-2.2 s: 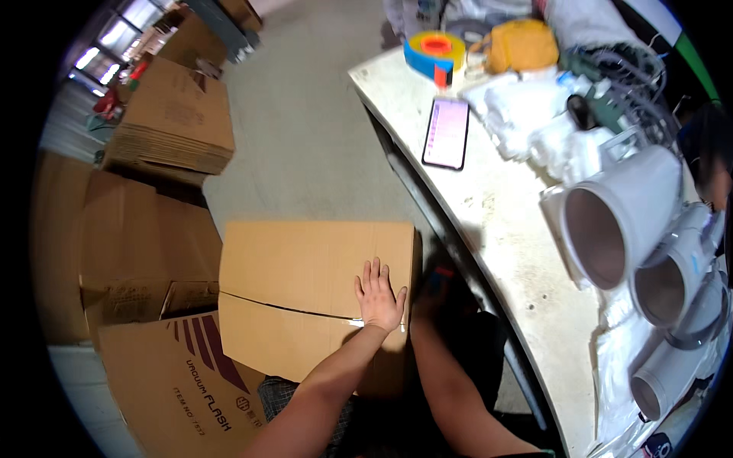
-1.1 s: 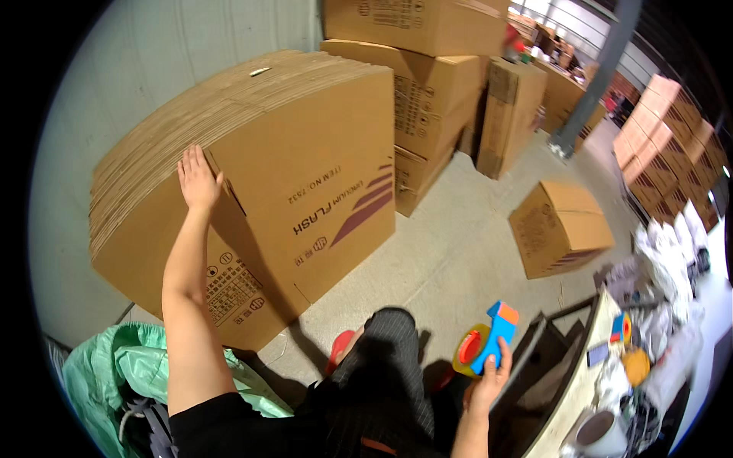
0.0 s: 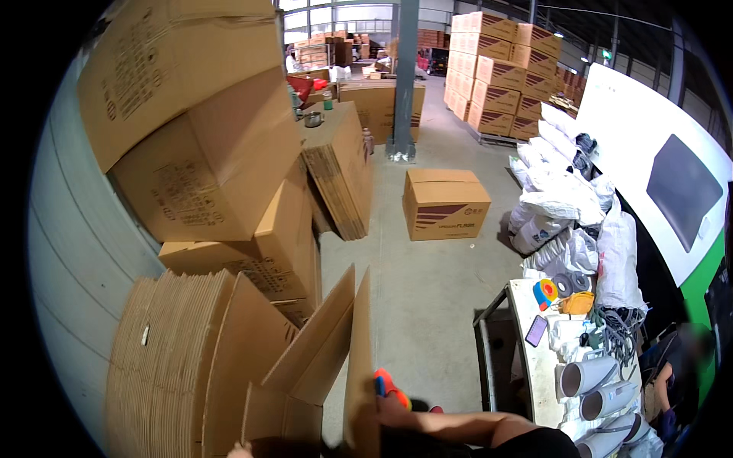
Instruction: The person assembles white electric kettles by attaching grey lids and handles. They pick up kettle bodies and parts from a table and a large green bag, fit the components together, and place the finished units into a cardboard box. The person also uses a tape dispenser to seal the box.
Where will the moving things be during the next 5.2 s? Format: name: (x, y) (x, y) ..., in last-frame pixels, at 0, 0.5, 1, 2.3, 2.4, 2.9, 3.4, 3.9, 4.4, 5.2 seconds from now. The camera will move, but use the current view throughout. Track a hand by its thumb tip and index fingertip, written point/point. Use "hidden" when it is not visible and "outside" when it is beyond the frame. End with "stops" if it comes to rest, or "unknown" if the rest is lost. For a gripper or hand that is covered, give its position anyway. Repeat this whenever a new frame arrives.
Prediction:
cardboard box: (312, 372) (411, 316) (414, 296) (399, 318) (396, 327) (384, 328) (392, 349) (382, 362) (365, 354) (404, 280)
blue and orange tape dispenser: (389, 389) (563, 284) (531, 340) (443, 243) (427, 282) (397, 316) (353, 288) (461, 346) (527, 368) (548, 381)
left hand: (251, 446)/(246, 445) (323, 316)/(306, 303) (355, 337)/(352, 334) (407, 328)/(406, 304) (395, 323)/(392, 301) (381, 305)/(384, 309) (332, 298)/(331, 301) (336, 269)/(325, 267) (334, 270)/(319, 275) (292, 283)/(293, 292)
right hand: (370, 415)/(377, 399) (540, 303)/(550, 288) (515, 352)/(519, 351) (446, 242)/(452, 239) (429, 283)/(434, 276) (403, 308)/(404, 307) (358, 288)/(357, 280) (467, 351)/(462, 331) (519, 375)/(537, 362) (475, 347)/(478, 348)

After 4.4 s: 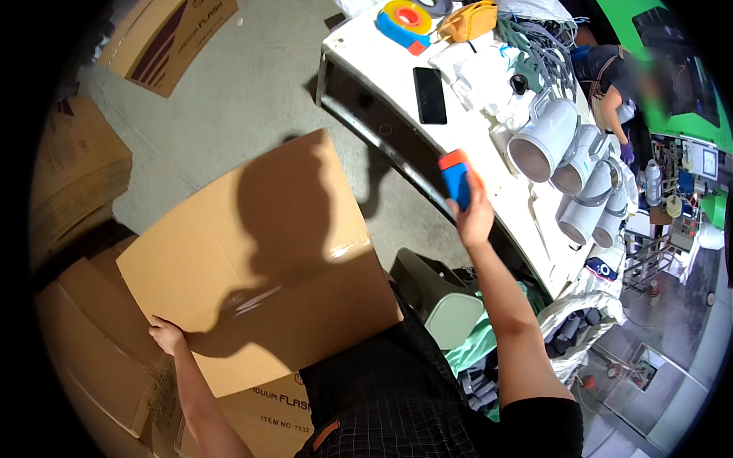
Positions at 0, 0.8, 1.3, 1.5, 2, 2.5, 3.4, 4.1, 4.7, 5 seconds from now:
cardboard box: (261, 263) (192, 190) (200, 157) (200, 148) (200, 148) (200, 148) (200, 148) (303, 221) (451, 310) (513, 300)
blue and orange tape dispenser: (458, 180) (496, 173) stops
smartphone: (429, 95) (429, 95) (431, 100) (422, 99) outside outside hidden hidden hidden hidden
dark grey cup lid: hidden hidden hidden hidden hidden hidden hidden (541, 341) (562, 335) (551, 325)
left hand: (151, 315)/(156, 327) (167, 369)/(175, 362) (249, 226)/(219, 200) (285, 213)/(252, 192) (296, 204)/(255, 188) (284, 210)/(253, 195) (360, 237)/(349, 231) (442, 249)/(430, 242) (497, 243)/(504, 232) (562, 187)/(550, 179)
right hand: (454, 201)/(471, 173) (368, 266)/(372, 255) (413, 129)/(452, 122) (408, 121)/(444, 107) (441, 4)/outside (427, 30)/(452, 20) (511, 296)/(512, 290) (541, 336)/(538, 352) (562, 336)/(564, 346) (551, 325)/(555, 328)

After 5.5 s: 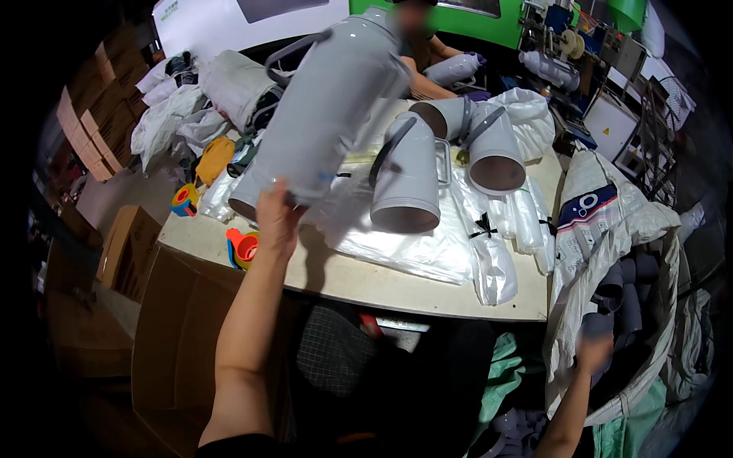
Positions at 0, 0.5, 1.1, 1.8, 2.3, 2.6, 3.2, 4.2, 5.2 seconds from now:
light grey kettle body: (332, 109) (363, 251) (336, 287) (409, 356) (462, 379) (428, 394) (418, 384) (424, 384) (441, 379)
dark grey cup lid: (596, 327) (590, 345) (513, 325) hidden hidden hidden hidden hidden hidden
dark grey round kettle base: hidden hidden hidden hidden (533, 346) (480, 346) (459, 333) (471, 328) (507, 363)
left hand: (282, 176)/(290, 169) (256, 288)/(250, 270) (235, 319)/(238, 301) (364, 262)/(378, 285) (482, 353)/(493, 275) (445, 378)/(446, 276) (424, 383)/(433, 314) (457, 293)/(450, 308) (418, 226)/(415, 233)
right hand: (590, 333)/(609, 331) (584, 361)/(606, 345) (528, 332)/(540, 305) (510, 441)/(531, 443) (499, 405)/(539, 361) (516, 393)/(519, 320) (436, 389)/(510, 334) (441, 339)/(469, 313) (507, 308)/(496, 313)

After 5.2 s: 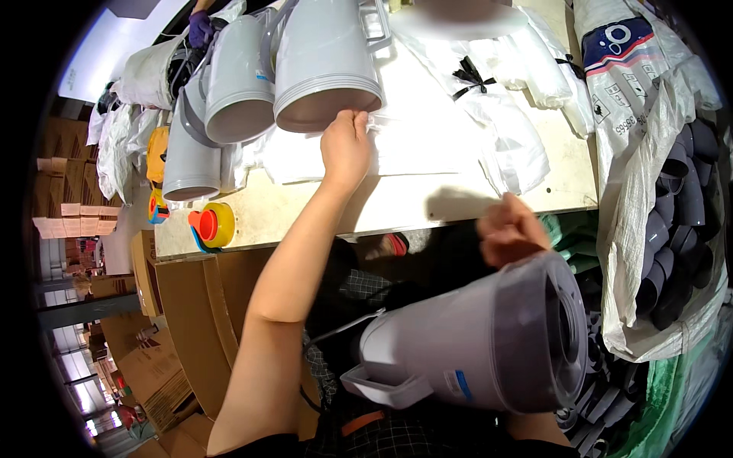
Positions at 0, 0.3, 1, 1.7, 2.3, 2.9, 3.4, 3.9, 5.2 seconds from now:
cardboard box: (218, 338) (218, 338) (218, 338) (218, 338) (211, 368) (211, 396) stops
light grey kettle body: (447, 349) (447, 349) (447, 349) (372, 305) (264, 383) hidden hidden hidden hidden
light grey kettle body: (326, 63) (326, 63) (326, 63) (326, 63) (326, 63) (326, 63) (307, 63) (258, 192) (376, 394)
dark grey cup lid: hidden hidden hidden hidden hidden (654, 247) (661, 273) (473, 373) hidden
dark grey round kettle base: (541, 332) (541, 332) (541, 332) (356, 232) hidden hidden hidden hidden hidden
clear plastic bag: (372, 155) (432, 176) (463, 240) (360, 236) (262, 379) hidden hidden hidden hidden
left hand: (361, 117)/(363, 126) (431, 175)/(433, 191) (385, 346)/(377, 339) (363, 400)/(360, 394) (271, 406)/(269, 398) (262, 370)/(251, 362) (305, 101)/(318, 102) (269, 292)/(263, 292) (228, 415)/(234, 377)
right hand: (523, 211)/(507, 220) (423, 218)/(439, 198) (549, 258)/(550, 213) (396, 351)/(394, 312) (276, 364)/(267, 347) (612, 251)/(636, 250) (623, 289)/(668, 277) (458, 384)/(479, 390) (500, 353)/(512, 340)

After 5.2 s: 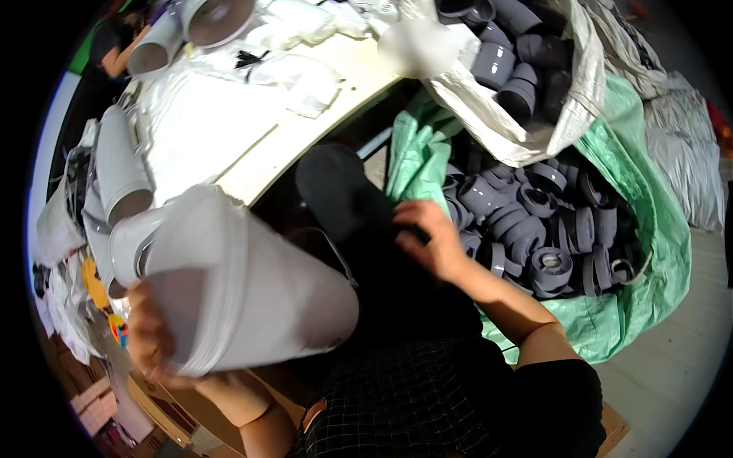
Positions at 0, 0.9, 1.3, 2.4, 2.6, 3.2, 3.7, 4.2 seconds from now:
light grey kettle body: (258, 292) (198, 276) (164, 358) (197, 328) (220, 314) (299, 274) (275, 255) (279, 253)
light grey kettle body: (106, 252) (106, 252) (106, 252) (106, 252) (106, 252) (99, 253) (58, 253) (80, 164)
dark grey round kettle base: hidden (464, 130) (231, 206) (257, 181) (275, 164) (385, 152) (356, 138) (400, 156)
left hand: (154, 350)/(162, 333) (197, 225)/(205, 129) (186, 291)/(146, 190) (225, 208)/(199, 199) (218, 159)/(227, 174) (113, 275)/(106, 279) (70, 280)/(68, 283) (272, 281)/(279, 277)
right hand: (408, 234)/(407, 214) (451, 171)/(488, 144) (226, 236)/(275, 106) (261, 242)/(245, 178) (257, 216)/(257, 159) (433, 109)/(432, 138) (385, 90)/(396, 117) (424, 90)/(415, 116)

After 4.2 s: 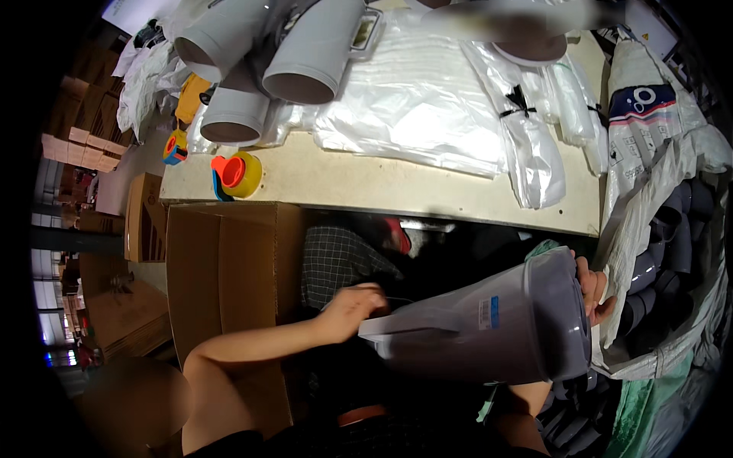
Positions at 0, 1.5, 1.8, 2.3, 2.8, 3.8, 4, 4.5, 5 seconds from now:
light grey kettle body: (464, 330) (468, 330) (468, 330) (246, 312) (286, 358) hidden hidden hidden hidden
light grey kettle body: (529, 37) (529, 37) (529, 37) (529, 37) (529, 37) (628, 312) (555, 337) (396, 275) (407, 187)
dark grey cup lid: hidden hidden hidden hidden hidden (694, 245) (694, 245) (666, 203) (632, 275)
dark grey round kettle base: (559, 313) (564, 293) (564, 293) hidden hidden hidden hidden hidden hidden
clear plastic bag: hidden (541, 211) (503, 251) (233, 284) (289, 353) hidden hidden hidden hidden
left hand: (386, 293)/(392, 294) (489, 239)/(486, 234) (414, 335)/(413, 327) (335, 383)/(325, 368) (348, 332)/(345, 309) (396, 336)/(410, 310) (456, 348)/(474, 267) (294, 275)/(291, 219) (283, 210)/(307, 192)
right hand: (618, 303)/(597, 308) (612, 245)/(600, 231) (548, 319)/(563, 309) (298, 339)/(292, 322) (443, 252)/(440, 245) (623, 314)/(646, 309) (544, 338)/(573, 312) (653, 208)/(679, 214) (611, 283)/(642, 281)

